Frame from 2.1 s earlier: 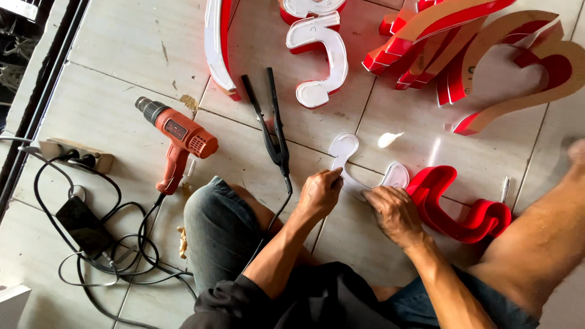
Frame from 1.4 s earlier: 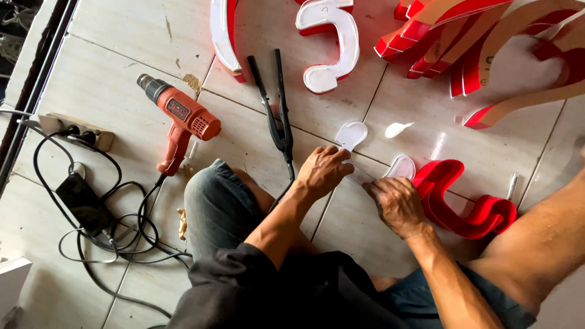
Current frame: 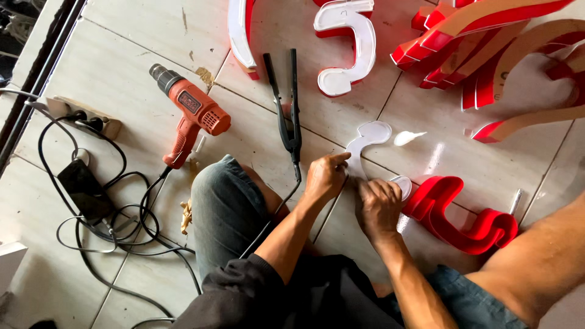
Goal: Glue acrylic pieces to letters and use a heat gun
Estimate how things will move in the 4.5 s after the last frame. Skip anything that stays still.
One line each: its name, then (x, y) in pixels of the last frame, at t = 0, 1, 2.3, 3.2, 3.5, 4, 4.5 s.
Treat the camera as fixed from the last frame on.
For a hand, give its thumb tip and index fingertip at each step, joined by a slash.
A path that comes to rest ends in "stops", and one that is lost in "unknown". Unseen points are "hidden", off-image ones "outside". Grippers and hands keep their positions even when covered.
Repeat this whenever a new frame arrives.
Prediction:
left hand: (342, 167)/(350, 159) (346, 163)/(350, 153) (349, 165)/(349, 156) (353, 168)/(348, 160) stops
right hand: (363, 188)/(358, 188) (358, 188)/(356, 180) (355, 190)/(355, 181) (356, 199)/(359, 188) stops

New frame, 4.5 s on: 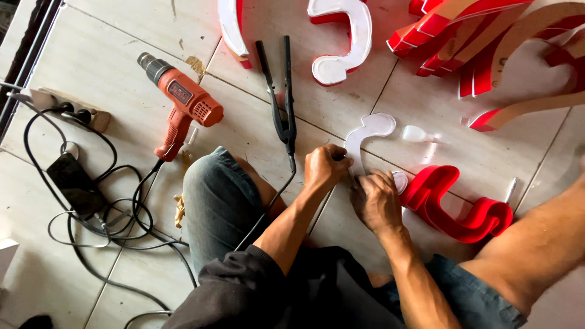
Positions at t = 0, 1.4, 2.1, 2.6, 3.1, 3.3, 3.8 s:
small white glue bottle: (416, 134) (391, 197) (381, 196) (381, 195) (408, 180) (428, 150) (415, 145)
right hand: (351, 192)/(357, 182) (387, 208)/(389, 186) (381, 206)/(374, 184) (382, 205)/(374, 183) (406, 192)/(411, 169) (422, 160)/(436, 148) (425, 173)/(444, 147)

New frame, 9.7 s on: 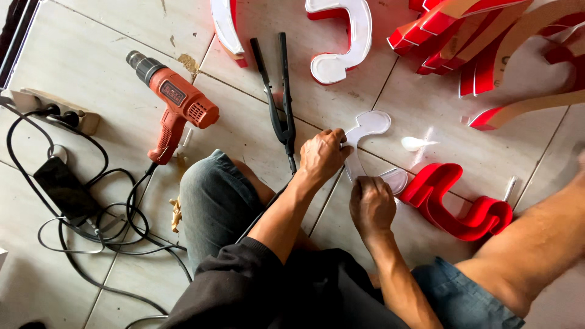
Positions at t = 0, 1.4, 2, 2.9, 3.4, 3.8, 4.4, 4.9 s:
white curved letter face: (353, 160) (353, 160) (358, 158) (338, 180) (365, 180) (363, 190) stops
small white glue bottle: (414, 143) (414, 143) (414, 143) (414, 143) (414, 143) (417, 144) (464, 148) (463, 154)
black hair straightener: (282, 111) (282, 111) (282, 111) (282, 111) (274, 108) (266, 110) stops
clear acrylic strip: (356, 164) (386, 159) hidden hidden hidden hidden (322, 147) (322, 147)
left hand: (348, 149)/(344, 142) (336, 155)/(346, 148) (326, 208)/(332, 208) (234, 148)/(225, 117) (286, 144)/(287, 130) (296, 144)/(303, 142) (304, 131)/(312, 117) (180, 140)/(148, 111)
right hand: (359, 184)/(358, 183) (396, 188)/(398, 182) (345, 138)/(348, 135) (344, 205)/(361, 172) (354, 194)/(380, 171) (410, 146)/(430, 131) (453, 150)/(458, 149) (451, 177)/(500, 162)

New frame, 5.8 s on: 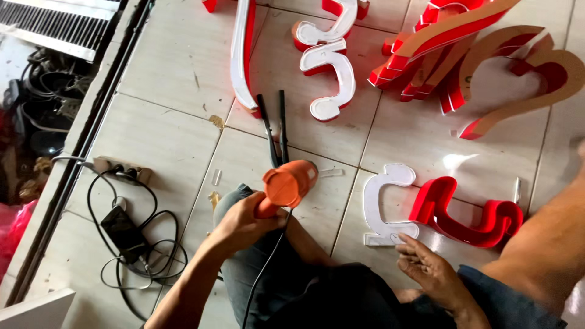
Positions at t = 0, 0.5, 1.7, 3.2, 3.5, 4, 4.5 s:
orange heat gun: (287, 186) (324, 172) (314, 169) (305, 170) (321, 169) (307, 167) (301, 170)
left hand: (284, 221)/(274, 216) (322, 206)/(303, 205) (314, 204)/(302, 203) (307, 203)/(296, 210) (321, 202)/(306, 208) (309, 204)/(300, 205) (304, 202)/(292, 211)
right hand: (402, 261)/(399, 234) (380, 261)/(369, 239) (380, 267)/(372, 259) (383, 268)/(377, 269) (383, 273)/(377, 277) (375, 279)/(366, 282) (380, 282)/(372, 287)

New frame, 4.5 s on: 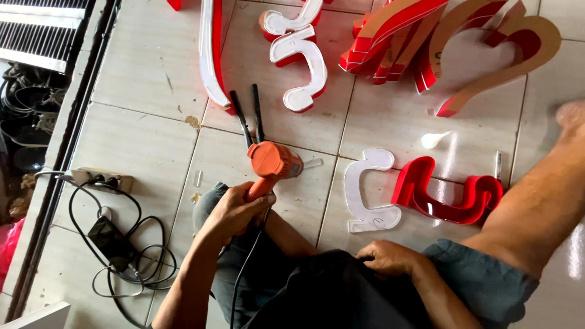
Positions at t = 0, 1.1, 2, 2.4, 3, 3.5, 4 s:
orange heat gun: (271, 163) (268, 163) (262, 160) (261, 163) (296, 157) (260, 162) (297, 159)
left hand: (275, 195)/(265, 205) (270, 199)/(255, 206) (267, 194)/(256, 203) (264, 196)/(252, 208) (298, 191)/(280, 199) (263, 198)/(255, 204) (295, 193)/(284, 197)
right hand: (364, 268)/(357, 274) (357, 266)/(353, 267) (359, 263)/(350, 261) (359, 263)/(350, 257) (361, 262)/(352, 255) stops

